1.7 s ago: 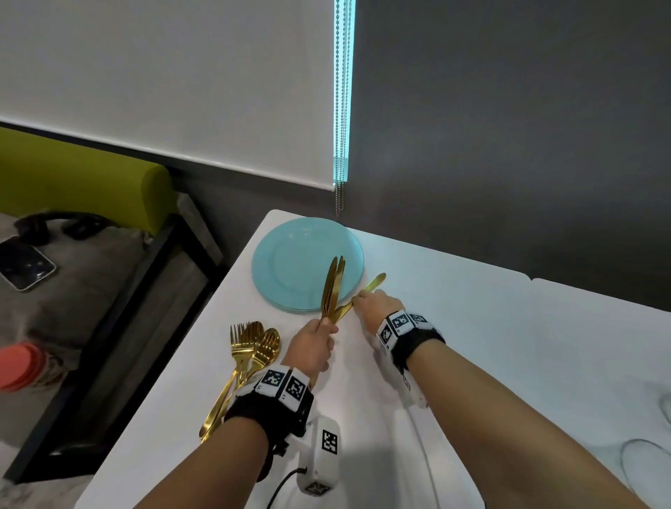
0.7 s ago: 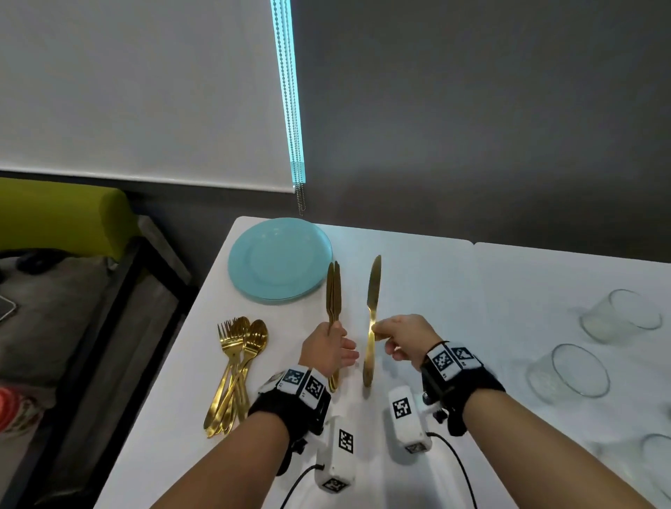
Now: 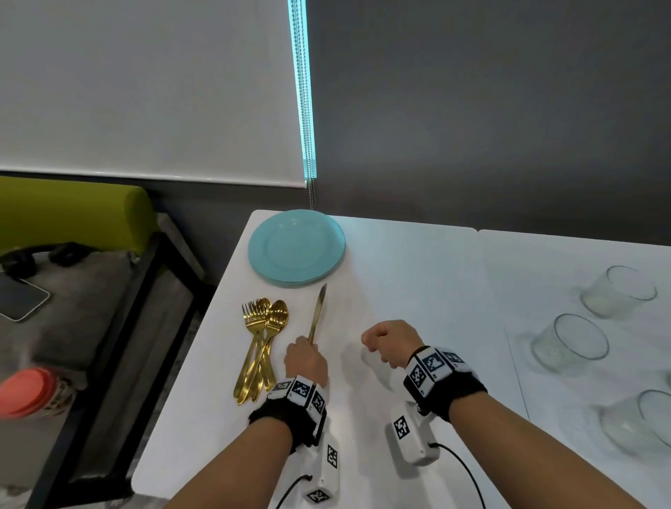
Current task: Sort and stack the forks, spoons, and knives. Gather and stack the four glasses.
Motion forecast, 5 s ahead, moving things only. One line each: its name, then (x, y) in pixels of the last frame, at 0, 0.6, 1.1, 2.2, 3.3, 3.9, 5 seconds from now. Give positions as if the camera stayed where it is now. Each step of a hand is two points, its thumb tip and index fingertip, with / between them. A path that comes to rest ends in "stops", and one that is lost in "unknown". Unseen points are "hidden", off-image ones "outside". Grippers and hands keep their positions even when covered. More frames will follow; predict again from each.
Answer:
bunch of gold knives: (316, 320) (292, 326) (287, 318) (285, 336) stops
clear glass: (569, 343) (569, 343) (569, 343) (567, 341) (401, 283) (348, 274) (348, 270)
clear glass: (637, 422) (637, 422) (637, 422) (636, 420) (476, 302) (391, 277) (385, 273)
left hand: (307, 343)/(304, 344) (288, 348)/(279, 339) (302, 343)/(285, 329) (590, 376)/(539, 328) (419, 303)/(388, 278) (364, 288)/(335, 266) (491, 282)/(477, 259)
right hand: (368, 336)/(363, 341) (391, 348)/(389, 354) (420, 358)/(415, 363) (644, 463)/(646, 408) (468, 327)/(480, 299) (379, 297)/(399, 275) (569, 345)/(586, 339)

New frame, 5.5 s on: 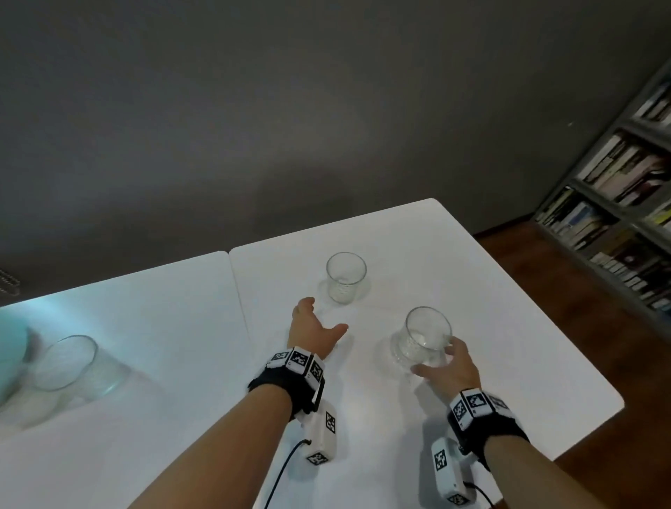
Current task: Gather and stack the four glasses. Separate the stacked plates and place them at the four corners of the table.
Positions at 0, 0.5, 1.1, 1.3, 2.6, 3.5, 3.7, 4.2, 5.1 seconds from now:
clear glass: (345, 277) (345, 274) (264, 327) (166, 377) outside stops
clear glass: (423, 337) (424, 329) (341, 324) (250, 351) (66, 433) stops
turquoise plate: (8, 352) (8, 352) (8, 352) (8, 352) (8, 352) outside outside outside outside
left hand: (346, 324)/(311, 299) (364, 292)/(327, 271) (285, 349)/(252, 320) (194, 400)/(159, 368) (29, 484)/outside outside outside outside outside
right hand: (413, 370)/(444, 342) (405, 355)/(428, 325) (324, 354)/(347, 315) (235, 387)/(265, 338) (73, 474)/(111, 405) (41, 342)/(45, 319) (33, 346)/(34, 329) (58, 345)/(59, 331) (23, 335)/(38, 318)

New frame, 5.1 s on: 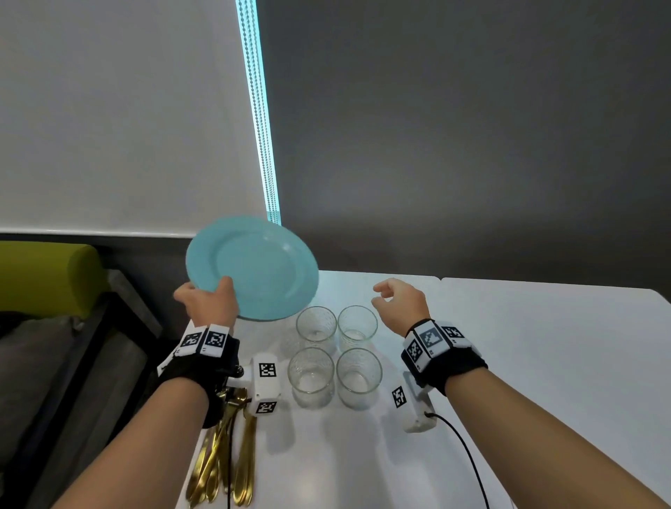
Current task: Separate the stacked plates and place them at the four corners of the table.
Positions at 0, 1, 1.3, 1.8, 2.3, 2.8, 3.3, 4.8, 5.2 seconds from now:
turquoise plate: (253, 268) (531, 328) (528, 320) (531, 308) (529, 313) (543, 322) (558, 336) (458, 298) (448, 303)
turquoise plate: hidden (551, 324) (639, 337) (640, 353) (635, 343) (640, 337) stops
turquoise plate: hidden hidden hidden hidden hidden hidden hidden (507, 337) (493, 334)
left hand: (223, 280)/(200, 283) (507, 316)/(494, 321) (511, 310)/(490, 315) (516, 297)/(493, 303) (513, 301)/(493, 306) (522, 305)/(511, 312) (521, 311)/(519, 316) (439, 299)/(423, 302) (428, 302)/(413, 305)
right hand: (376, 296)/(375, 287) (635, 343)/(640, 341) outside outside (670, 351)/outside outside (606, 327)/(610, 324) (558, 347)/(554, 350) (522, 354)/(522, 357)

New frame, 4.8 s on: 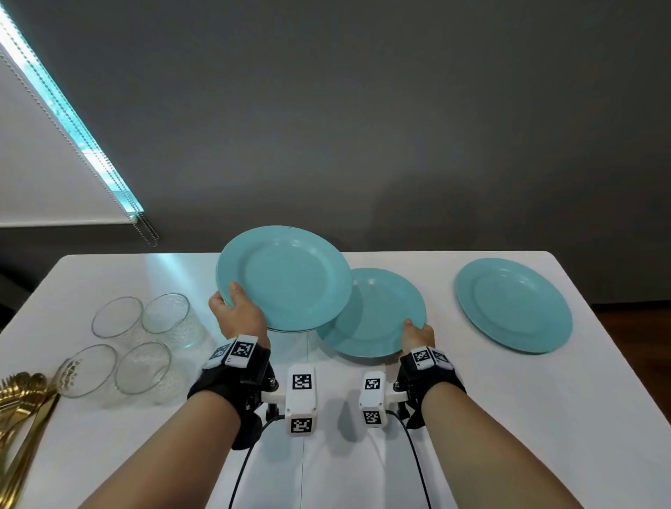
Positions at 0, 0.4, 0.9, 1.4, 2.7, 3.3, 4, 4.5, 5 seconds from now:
turquoise plate: (284, 278) (273, 283) (280, 289) (338, 324) (362, 397) (411, 437) (413, 445) (416, 448) (414, 450)
turquoise plate: (373, 313) (361, 311) (360, 304) hidden (352, 302) stops
turquoise plate: hidden hidden hidden hidden outside (594, 506) outside outside outside
left hand: (231, 283)/(229, 286) (219, 287)/(218, 290) (227, 290)/(225, 294) (259, 319)/(264, 316) (292, 368)/(297, 361) (338, 418)/(337, 410) (343, 423)/(338, 413) (346, 427)/(343, 416) (344, 429)/(345, 419)
right hand: (407, 323)/(411, 325) (370, 332)/(381, 334) (383, 332)/(392, 332) (387, 315)/(388, 318) outside outside outside outside outside

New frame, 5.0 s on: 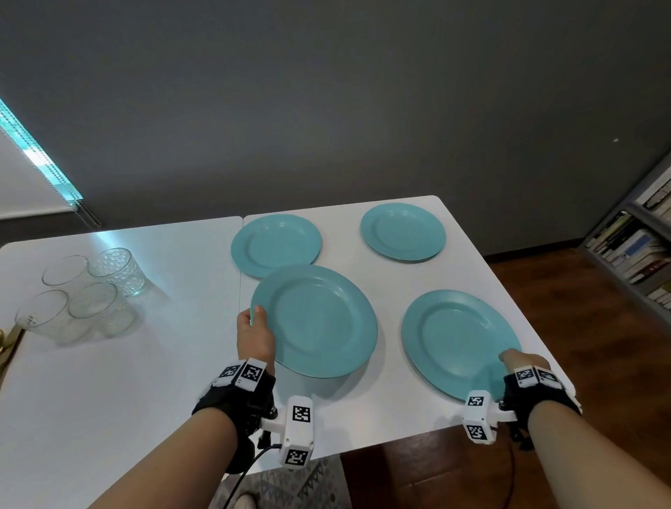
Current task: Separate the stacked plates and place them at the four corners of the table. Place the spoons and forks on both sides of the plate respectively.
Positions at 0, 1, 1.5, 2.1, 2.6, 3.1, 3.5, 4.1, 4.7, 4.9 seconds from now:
bunch of gold forks and spoons: outside outside outside outside outside (18, 368) (29, 373) (33, 372) (60, 277) (137, 280)
turquoise plate: (313, 320) (297, 378) stops
left hand: (256, 306)/(261, 307) (233, 380)/(235, 378) (233, 375)/(236, 377) (235, 370)/(232, 377) (95, 334)/(89, 331) outside outside outside outside (65, 278)/(62, 282)
right hand: (499, 360)/(505, 367) (334, 340)/(342, 353) (333, 342)/(347, 348) (331, 343)/(346, 348) (231, 306)/(238, 308) (127, 334)/(137, 332) (134, 339)/(144, 337) (142, 340)/(150, 340) (112, 313)/(125, 315) (95, 283)/(102, 288)

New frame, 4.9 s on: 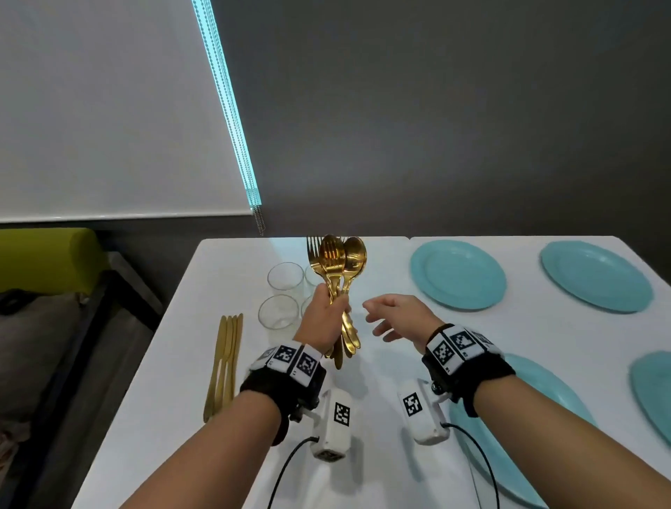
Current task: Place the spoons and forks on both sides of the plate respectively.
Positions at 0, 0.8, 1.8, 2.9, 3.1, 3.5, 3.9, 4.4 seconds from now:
bunch of gold forks and spoons: (337, 292) (483, 329) (505, 350) (531, 335) (545, 333) (614, 336) (649, 349) (664, 357)
gold spoon: hidden (578, 334) (613, 418) (629, 413) stops
gold spoon: hidden hidden hidden (603, 332) (641, 334) outside outside outside
left hand: (346, 294)/(345, 297) (493, 336)/(499, 337) (515, 355)/(519, 357) (546, 340)/(544, 340) (556, 339)/(563, 340) (626, 338)/(637, 344) (664, 353)/(668, 354) outside
right hand: (367, 301)/(364, 305) (564, 331)/(566, 339) (601, 414)/(620, 422) (547, 343)/(554, 348) (587, 335)/(592, 340) outside outside outside

